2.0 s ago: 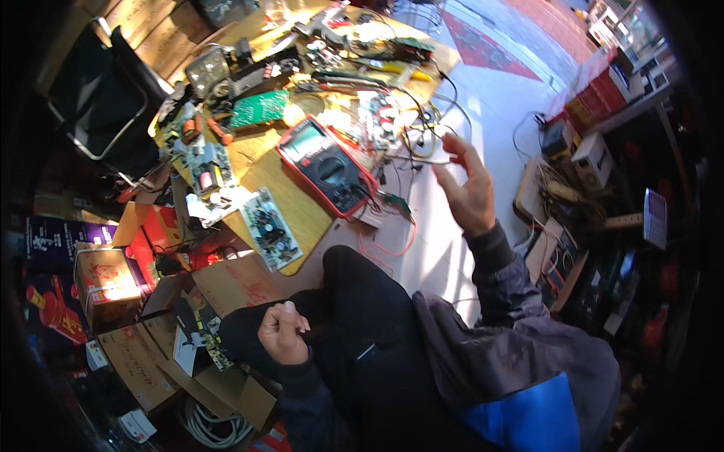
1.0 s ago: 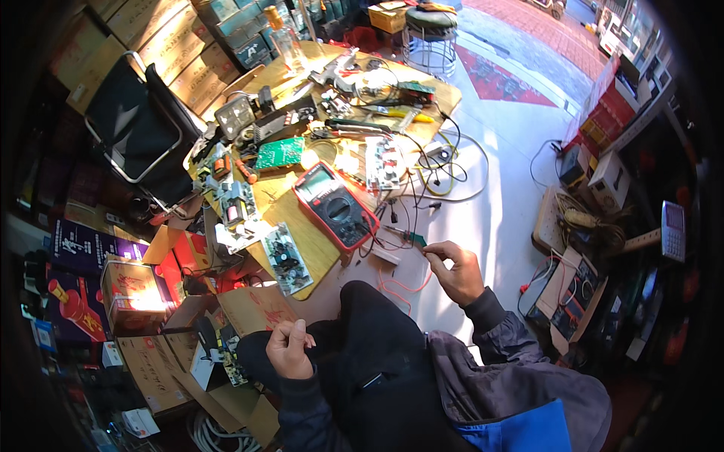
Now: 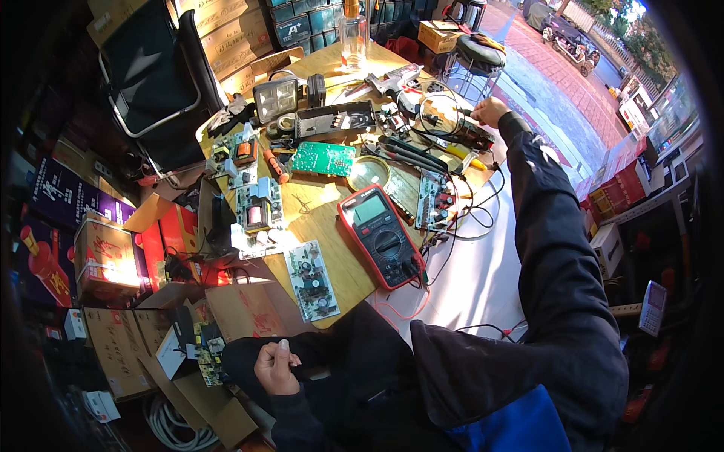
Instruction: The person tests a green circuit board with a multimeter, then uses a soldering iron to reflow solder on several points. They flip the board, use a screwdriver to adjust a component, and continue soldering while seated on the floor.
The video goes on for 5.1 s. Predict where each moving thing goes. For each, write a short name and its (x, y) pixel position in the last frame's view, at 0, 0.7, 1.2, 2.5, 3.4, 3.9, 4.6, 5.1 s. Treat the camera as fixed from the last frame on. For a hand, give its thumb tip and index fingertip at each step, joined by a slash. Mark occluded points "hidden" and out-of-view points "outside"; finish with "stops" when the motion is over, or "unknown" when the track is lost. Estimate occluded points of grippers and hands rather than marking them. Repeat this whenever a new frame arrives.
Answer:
screwdriver with green and yellow handle: hidden (435, 265) (363, 292) (354, 292) stops
left hand: (282, 342)/(285, 358) (314, 311)/(295, 293) (305, 311)/(295, 279) (310, 316)/(300, 284) stops
right hand: (473, 123)/(476, 121) (466, 270)/(463, 251) (386, 294)/(386, 275) (373, 284)/(371, 282) (368, 281)/(366, 280) stops

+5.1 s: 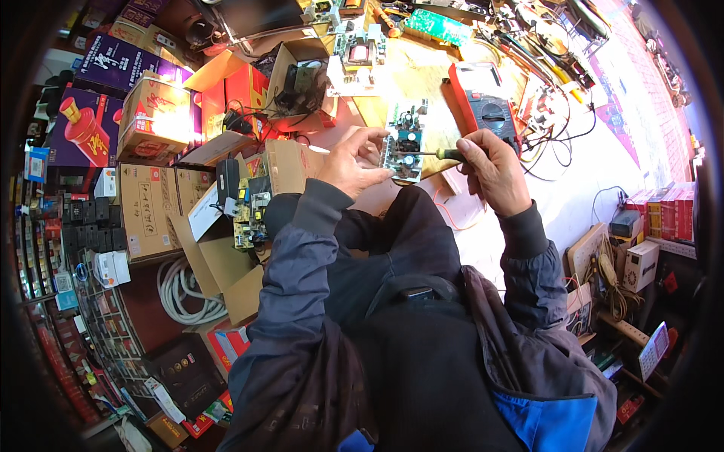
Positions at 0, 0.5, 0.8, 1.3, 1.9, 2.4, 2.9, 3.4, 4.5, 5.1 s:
screwdriver with green and yellow handle: (446, 154) (444, 149) (445, 150) (446, 152) (452, 149) (463, 144) (504, 130) (508, 139) (482, 147) (439, 122)
left hand: (389, 175)/(388, 136) (391, 173)/(388, 136) (390, 174)/(389, 136) (392, 174)/(389, 136) (392, 173)/(389, 134) (396, 156)/(396, 135) (403, 83)/(397, 89) (368, 101)/(365, 96) (379, 163)/(376, 148) (380, 176)/(376, 158)
right hand: (460, 152)/(462, 154) (459, 143)/(461, 130) (459, 146)/(461, 134) (462, 150)/(461, 135) (469, 142)/(468, 132) (486, 139)/(482, 126) (532, 136)/(527, 125) (531, 146)/(532, 135) (487, 167)/(494, 147) (441, 163)/(440, 135)

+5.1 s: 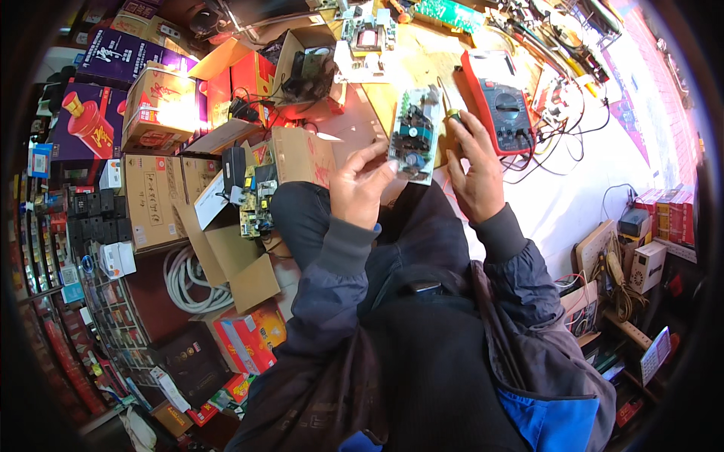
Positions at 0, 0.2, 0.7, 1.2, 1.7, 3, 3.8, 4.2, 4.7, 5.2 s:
green circuit board with capacitors and teal transformer: (415, 134) (421, 147) (404, 134) (416, 145) (410, 158) stops
left hand: (389, 165)/(385, 146) (392, 176)/(394, 158) (384, 168)/(384, 151) (402, 181)/(394, 162) (397, 195)/(385, 174) (392, 190)/(385, 173) (382, 187)/(387, 173) (382, 179)/(386, 169) stops
right hand: (452, 153)/(452, 124) (459, 147)/(453, 115) (462, 162)/(467, 128) (439, 190)/(442, 168) (428, 204)/(426, 181) (435, 213)/(434, 182) (435, 207)/(434, 182) (433, 206)/(432, 177) stops

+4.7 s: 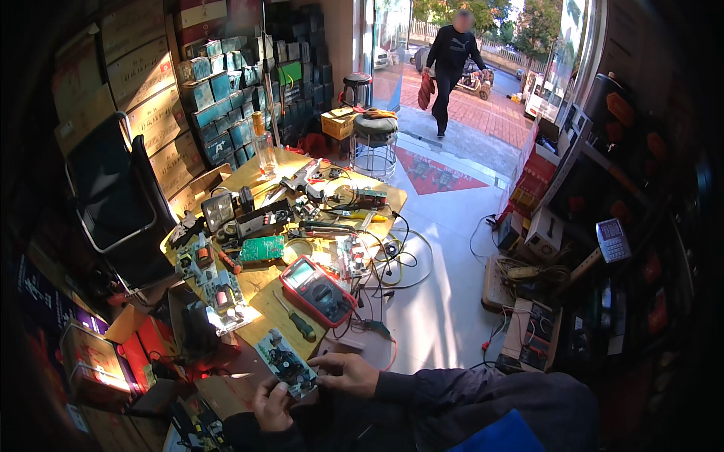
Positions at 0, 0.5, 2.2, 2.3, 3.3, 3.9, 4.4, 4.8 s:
green circuit board with capacitors and teal transformer: (286, 364) (286, 364) (297, 365) (297, 366) (275, 383) (283, 366) (284, 376) (284, 381)
left hand: (279, 385)/(278, 376) (279, 385)/(277, 375) (297, 386)/(296, 376) (298, 385)/(296, 375) (271, 396)/(274, 384) (280, 389)/(280, 377) (288, 398)/(287, 381) (291, 398)/(286, 379)
right hand: (317, 380)/(307, 364) (319, 382)/(309, 367) (373, 295)/(367, 263) (372, 295)/(365, 263) (517, 319)/(518, 318) (326, 388)/(309, 367) (324, 402)/(305, 383) (327, 405)/(306, 388)

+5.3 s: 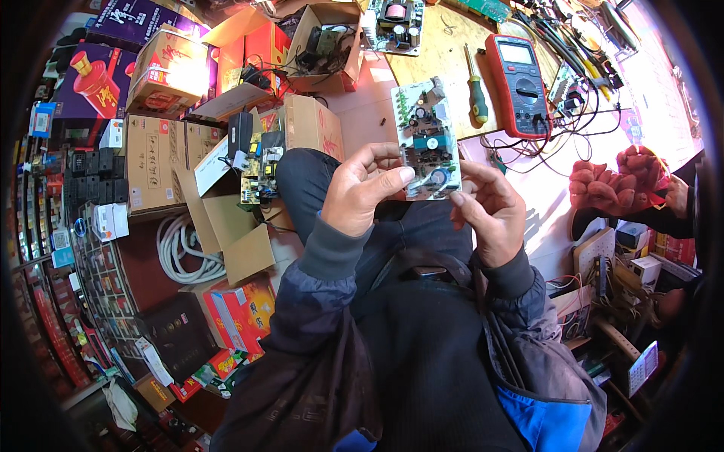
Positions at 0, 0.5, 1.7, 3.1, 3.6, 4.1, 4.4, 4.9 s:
green circuit board with capacitors and teal transformer: (427, 140) (423, 142) (432, 151) (449, 123) (446, 129) (438, 111) (409, 88) (392, 83)
left hand: (402, 170)/(405, 152) (394, 164)/(402, 155) (410, 202)/(417, 173) (438, 173)/(435, 145) (440, 175)/(439, 148) (432, 149)/(434, 127) (404, 121)/(405, 102) (362, 96)/(370, 89)
right hand: (456, 198)/(458, 166) (455, 191)/(454, 163) (465, 182)/(455, 163) (486, 152)/(475, 132) (480, 145)/(468, 126) (467, 104)/(456, 86) (415, 61)/(412, 67) (406, 119)/(404, 50)

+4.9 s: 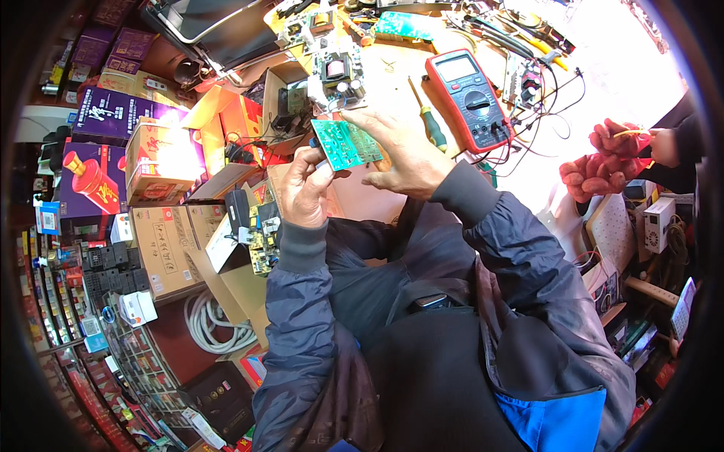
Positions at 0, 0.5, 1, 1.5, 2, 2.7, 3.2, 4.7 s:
green circuit board with capacitors and teal transformer: (347, 145) (346, 152) (357, 175) (367, 192) (358, 206) (356, 217) (356, 224) (378, 167)
left hand: (324, 165)/(331, 155) (306, 169)/(316, 151) (324, 193)/(332, 159) (308, 179)/(342, 156) (302, 182)/(352, 159) (300, 198)/(333, 179) (301, 199)/(333, 185) (323, 129)/(362, 127)
right hand: (371, 172)/(347, 111) (363, 186)/(351, 126) (371, 215)/(372, 144) (370, 230)/(386, 161) (366, 244)/(372, 173) (429, 166)/(441, 120) (552, 114)/(559, 99) (506, 188)/(515, 182)

